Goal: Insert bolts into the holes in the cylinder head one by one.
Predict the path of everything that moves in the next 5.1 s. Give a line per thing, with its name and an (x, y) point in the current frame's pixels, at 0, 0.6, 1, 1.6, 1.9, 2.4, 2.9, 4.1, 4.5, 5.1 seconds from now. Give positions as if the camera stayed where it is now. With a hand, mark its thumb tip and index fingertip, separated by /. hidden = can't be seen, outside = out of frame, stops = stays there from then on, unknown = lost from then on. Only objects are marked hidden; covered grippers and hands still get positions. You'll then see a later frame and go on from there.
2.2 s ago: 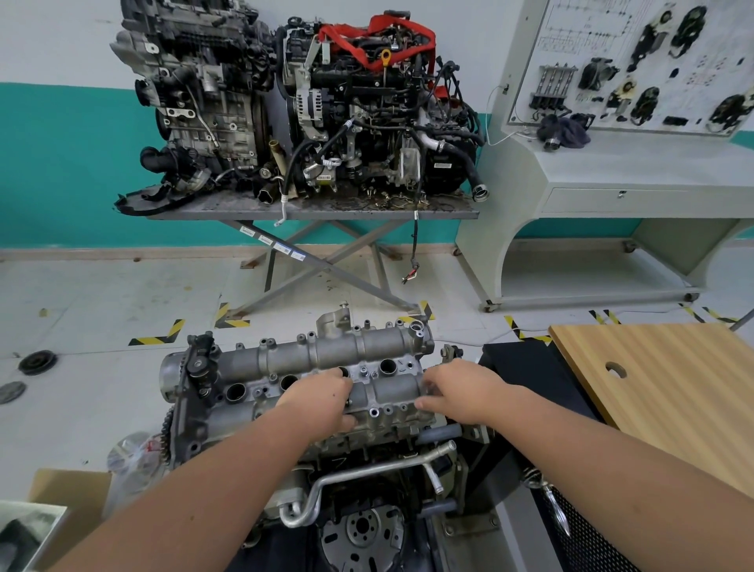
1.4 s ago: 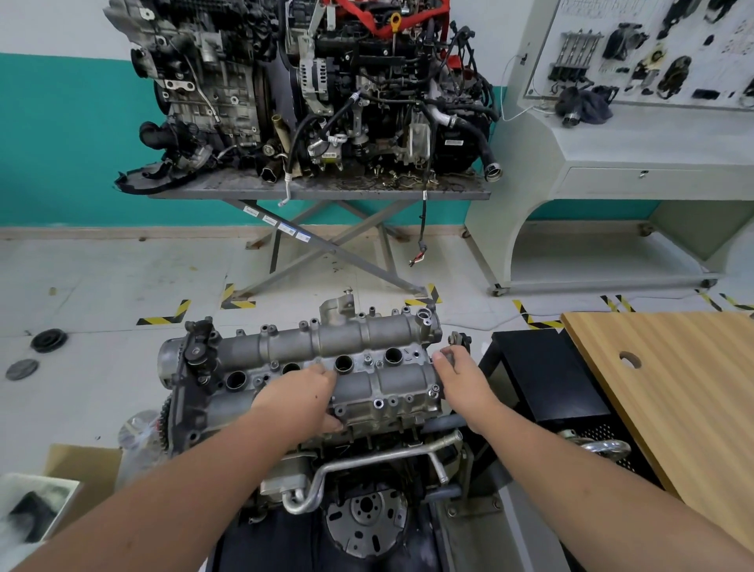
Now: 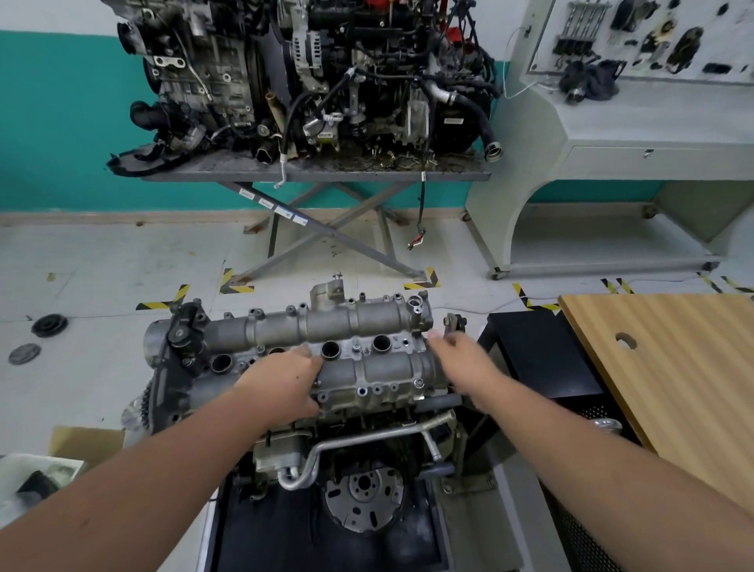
left hand: (315, 404)/(310, 379) (324, 412)/(313, 373) (325, 411)/(314, 372) (326, 404)/(313, 367) (326, 407)/(314, 372) (333, 405)/(319, 371) (332, 405)/(319, 372) (322, 399)/(316, 373) stops
right hand: (429, 329)/(441, 339) (438, 329)/(442, 356) (437, 325)/(443, 351) (435, 312)/(442, 333) (436, 319)/(446, 341) (438, 317)/(451, 340) (438, 324)/(450, 346) (427, 360)/(438, 368) (417, 362)/(436, 370) (446, 363)/(448, 369)

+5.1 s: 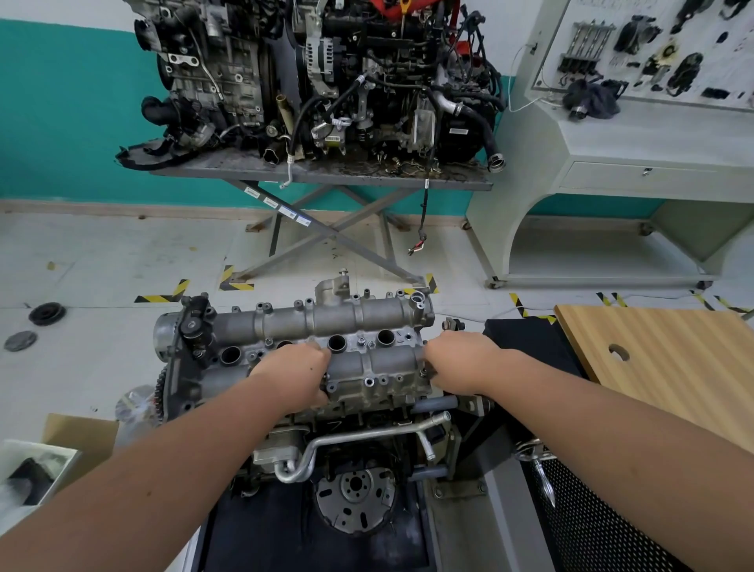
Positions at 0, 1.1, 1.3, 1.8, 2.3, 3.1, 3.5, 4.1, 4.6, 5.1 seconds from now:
long steel bolt: hidden hidden hidden hidden hidden (369, 311) (371, 354) (368, 360) (376, 340) hidden
left hand: (320, 394)/(317, 368) (324, 396)/(318, 367) (350, 367)/(337, 354) (323, 299)/(326, 316) (311, 310)/(324, 316) (326, 373)/(315, 356) (317, 402)/(318, 351) (316, 401)/(307, 360) (311, 404)/(306, 363) (210, 417)/(196, 374)
right hand: (444, 364)/(446, 370) (405, 352)/(410, 351) (371, 340)/(368, 345) (325, 350)/(336, 343) (336, 341)/(334, 333) (366, 326)/(369, 284) (363, 366)/(359, 345) (366, 368)/(362, 350) (370, 353)/(367, 330) (371, 343)/(382, 337)

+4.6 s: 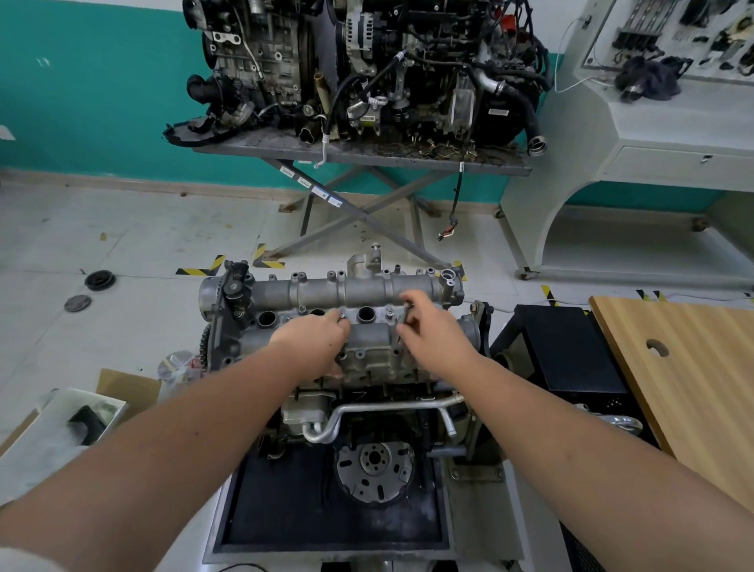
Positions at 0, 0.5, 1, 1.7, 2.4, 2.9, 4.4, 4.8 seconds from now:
long steel bolt: (405, 313) hidden hidden hidden hidden hidden (400, 342) (395, 348)
left hand: (339, 370)/(336, 332) (247, 373)/(235, 334) (232, 336)/(185, 311) (229, 324)/(211, 334) (228, 324)/(209, 336) (228, 321)/(210, 333) (347, 359)/(334, 333) (347, 358)/(332, 334)
right hand: (398, 325)/(397, 302) (400, 315)/(410, 311) (387, 380)/(402, 323) (385, 376)/(396, 326) (387, 376)/(395, 324) (386, 376)/(396, 327) (394, 348)/(401, 361) (393, 345)/(399, 357)

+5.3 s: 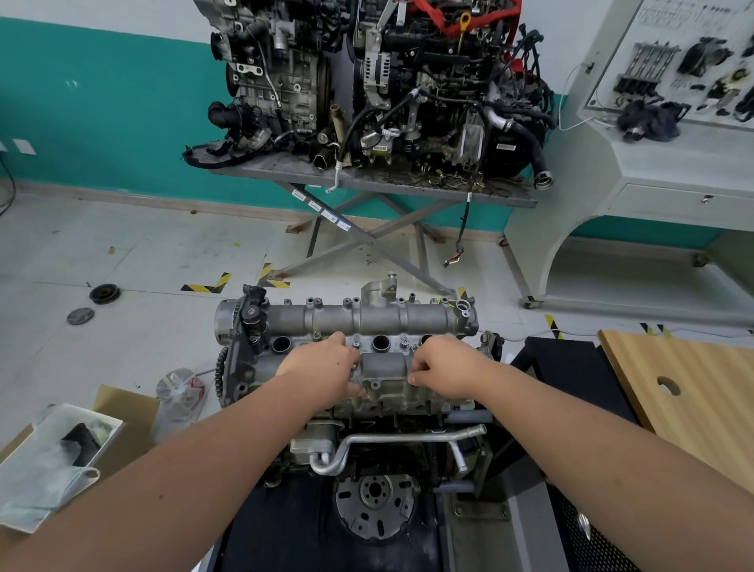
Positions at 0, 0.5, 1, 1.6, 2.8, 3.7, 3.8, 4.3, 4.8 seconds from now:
bunch of long bolts: hidden hidden (344, 341) (291, 354) (292, 357) (286, 355) (284, 363) (248, 371) (228, 374)
long steel bolt: hidden hidden (350, 328) (360, 381) stops
long steel bolt: hidden hidden hidden hidden hidden hidden hidden (282, 330) (293, 367)
left hand: (360, 386)/(346, 363) (371, 365)/(366, 341) (356, 357)/(365, 348) (315, 360)/(309, 364) (316, 359)/(307, 371) (285, 306)/(308, 339) (287, 299)/(315, 333) (265, 319)/(272, 346) (237, 341)/(249, 353)
right hand: (409, 375)/(420, 390) (375, 329)/(378, 341) (363, 308)/(351, 309) (366, 376)/(362, 376) (353, 380)/(358, 399) (314, 336)/(317, 349) (283, 336)/(282, 340) (291, 316)/(300, 308) (296, 359)/(293, 363)

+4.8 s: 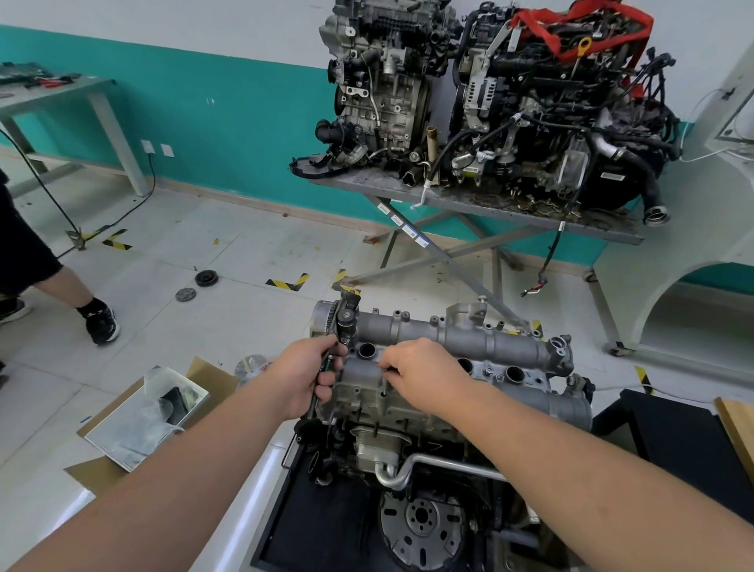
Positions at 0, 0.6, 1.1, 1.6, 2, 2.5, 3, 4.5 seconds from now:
bunch of long bolts: (323, 370) (333, 373) (332, 378) (352, 387) (408, 390) (453, 365) (458, 380) (459, 366)
long steel bolt: hidden hidden hidden hidden (437, 359) (506, 315) (541, 318) hidden
left hand: (333, 341)/(343, 354) (344, 349)/(353, 358) (346, 354)/(354, 361) (387, 344)/(392, 351) (443, 346)/(452, 350) (459, 344)/(467, 338) (467, 343)/(477, 348) (470, 339)/(462, 344)
right hand: (386, 368)/(381, 371) (380, 387)/(379, 385) (401, 394)/(371, 383) (407, 343)/(401, 333) (444, 338)/(439, 342) (526, 302)/(518, 308) (556, 299)/(550, 311) (521, 295)/(514, 288)

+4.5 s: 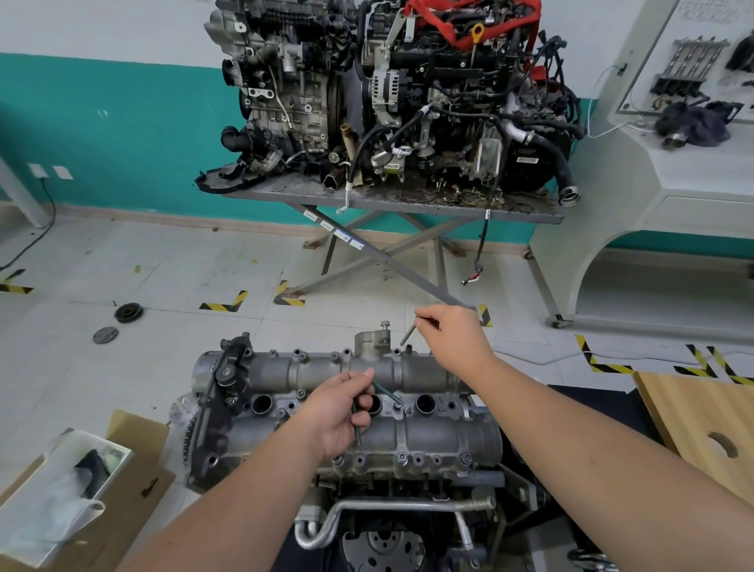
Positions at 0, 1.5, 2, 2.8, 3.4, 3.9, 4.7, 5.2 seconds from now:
bunch of long bolts: (363, 407) (331, 347) hidden hidden hidden hidden hidden hidden
long steel bolt: hidden (360, 338) (338, 345) (344, 349) stops
left hand: (373, 374)/(364, 381) (339, 332)/(336, 333) (332, 324)/(333, 335) (347, 333)/(341, 340) (350, 339)/(336, 354) (350, 340)/(340, 349) (269, 320)/(288, 311) (285, 316)/(294, 310)
right hand: (421, 317)/(416, 309) (413, 363)/(393, 339) stops

